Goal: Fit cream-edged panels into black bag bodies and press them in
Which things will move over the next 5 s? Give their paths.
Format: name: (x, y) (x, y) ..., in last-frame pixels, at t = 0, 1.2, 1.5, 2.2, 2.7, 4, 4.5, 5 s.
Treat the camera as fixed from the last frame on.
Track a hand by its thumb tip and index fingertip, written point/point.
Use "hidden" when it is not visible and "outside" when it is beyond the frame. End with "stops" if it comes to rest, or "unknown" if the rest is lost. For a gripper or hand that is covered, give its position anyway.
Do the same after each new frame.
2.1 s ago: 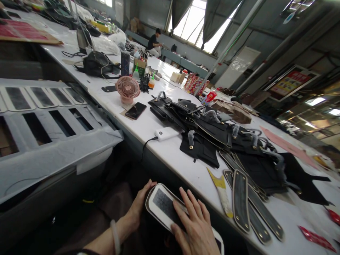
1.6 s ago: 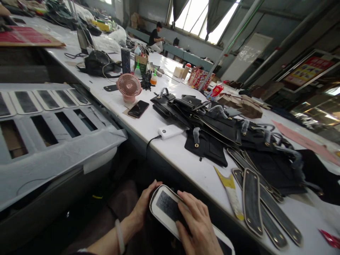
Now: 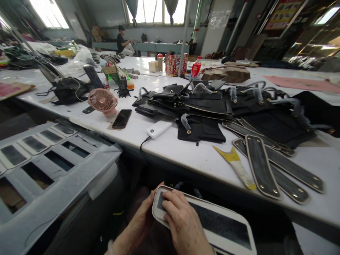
black bag body with cream-edged base panel: (203, 220) (201, 217) (200, 215) (195, 214) (197, 214) (193, 214) (237, 217) (217, 216)
left hand: (154, 191)/(163, 185) (164, 193)/(162, 173) (212, 244)/(230, 223) outside outside outside unknown
right hand: (170, 213)/(157, 207) (228, 231)/(225, 218) (246, 225)/(229, 223) (232, 221)/(223, 215) (239, 223)/(227, 214) (253, 215)/(229, 210) (247, 228)/(237, 218) (249, 231)/(265, 254)

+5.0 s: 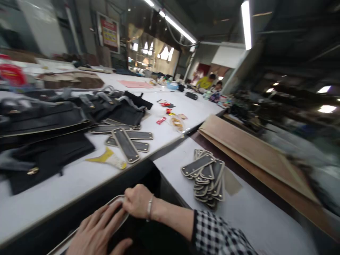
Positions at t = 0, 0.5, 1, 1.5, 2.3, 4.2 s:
black bag body with cream-edged base panel: (88, 232) outside outside outside outside outside
right hand: (121, 203)/(128, 207) (123, 200)/(121, 205) (124, 196)/(113, 203) (125, 199)/(114, 201) (110, 209)/(114, 198) (84, 219)/(93, 221)

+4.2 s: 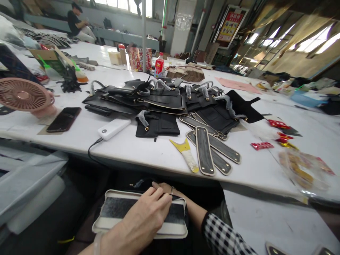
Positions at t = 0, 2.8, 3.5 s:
black bag body with cream-edged base panel: (141, 212) (119, 219) (137, 218)
right hand: (153, 181)/(156, 189) (102, 197)/(103, 191) (154, 200)/(148, 193)

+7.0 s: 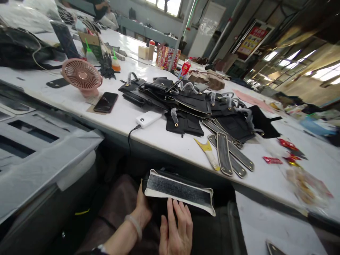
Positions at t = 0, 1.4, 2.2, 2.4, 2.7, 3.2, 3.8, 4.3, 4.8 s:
black bag body with cream-edged base panel: (179, 192) hidden (186, 194) (181, 194) (187, 193) (188, 191) stops
yellow forked scraper tool: (209, 153) (209, 153) (232, 187) (227, 195) (220, 206) (206, 225) (222, 237) (218, 234) (213, 228)

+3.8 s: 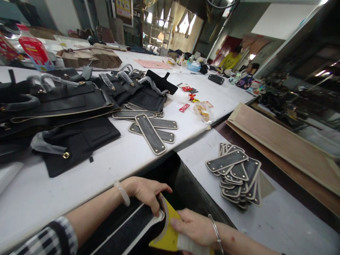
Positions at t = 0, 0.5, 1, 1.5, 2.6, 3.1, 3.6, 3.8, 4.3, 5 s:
black bag body with cream-edged base panel: (127, 234) (131, 229) (130, 228) (131, 228) (119, 242) (116, 252) outside outside (117, 253) (117, 253)
yellow forked scraper tool: (175, 235) (173, 232) (167, 233) (160, 233) (148, 186) (151, 186) (155, 186) (181, 196) (161, 185) (160, 187)
left hand: (156, 223)/(172, 192) (156, 217)/(173, 186) (156, 216)/(173, 184) (153, 211)/(172, 181) (145, 199)/(153, 203) unknown
right hand: (169, 221)/(169, 241) (164, 212)/(167, 233) (161, 213)/(158, 231) (156, 212)/(151, 232) (142, 186)/(138, 197) unknown

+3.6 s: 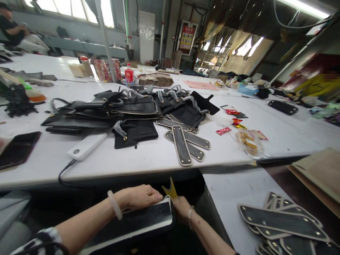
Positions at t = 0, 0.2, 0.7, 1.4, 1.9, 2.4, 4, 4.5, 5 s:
black bag body with cream-edged base panel: (130, 224) (130, 223) (135, 220) (136, 218) (132, 220) (136, 216) hidden hidden (108, 226)
yellow forked scraper tool: (172, 193) (196, 217) (178, 193) (177, 194) (176, 202) (162, 198) (90, 203) (91, 203) (93, 204)
left hand: (162, 198)/(155, 211) (163, 197)/(165, 200) (162, 196)/(162, 171) (164, 194)/(168, 196) (163, 196)/(163, 200) (73, 209)/(96, 196) unknown
right hand: (173, 196)/(174, 207) (183, 203)/(188, 225) (171, 179)/(179, 187) (164, 183)/(174, 189) (163, 186)/(173, 195) (151, 183)/(160, 190) (67, 220)/(89, 202) (69, 224)/(91, 205) (71, 219)/(92, 204)

